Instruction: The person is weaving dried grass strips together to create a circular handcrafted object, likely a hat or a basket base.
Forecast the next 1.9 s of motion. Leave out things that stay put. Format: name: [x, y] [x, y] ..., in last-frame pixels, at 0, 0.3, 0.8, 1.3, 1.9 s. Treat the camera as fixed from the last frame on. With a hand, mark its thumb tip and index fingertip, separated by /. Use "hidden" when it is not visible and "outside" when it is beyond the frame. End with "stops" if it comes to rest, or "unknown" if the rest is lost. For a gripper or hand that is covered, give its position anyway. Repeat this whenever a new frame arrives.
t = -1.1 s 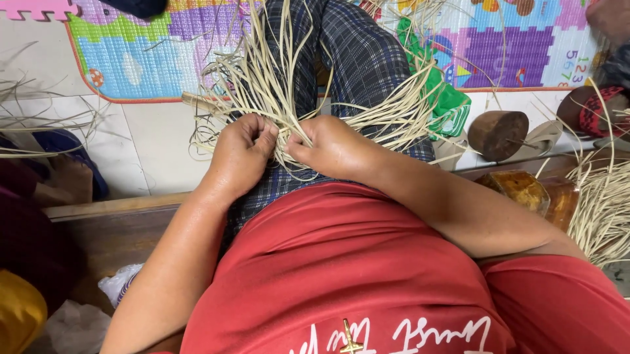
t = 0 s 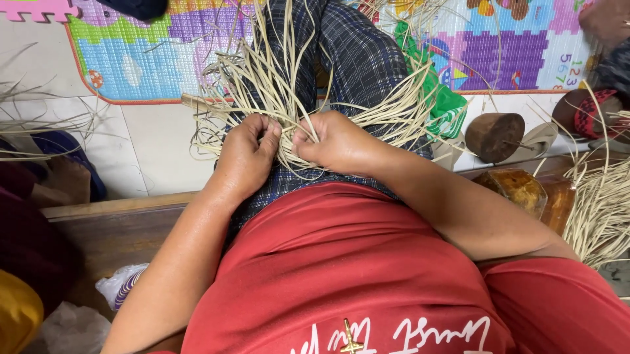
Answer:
right hand: [301, 149]/[298, 151] [295, 131]/[287, 135] [289, 131]/[289, 129] [289, 124]/[286, 124] [290, 127]/[286, 123]

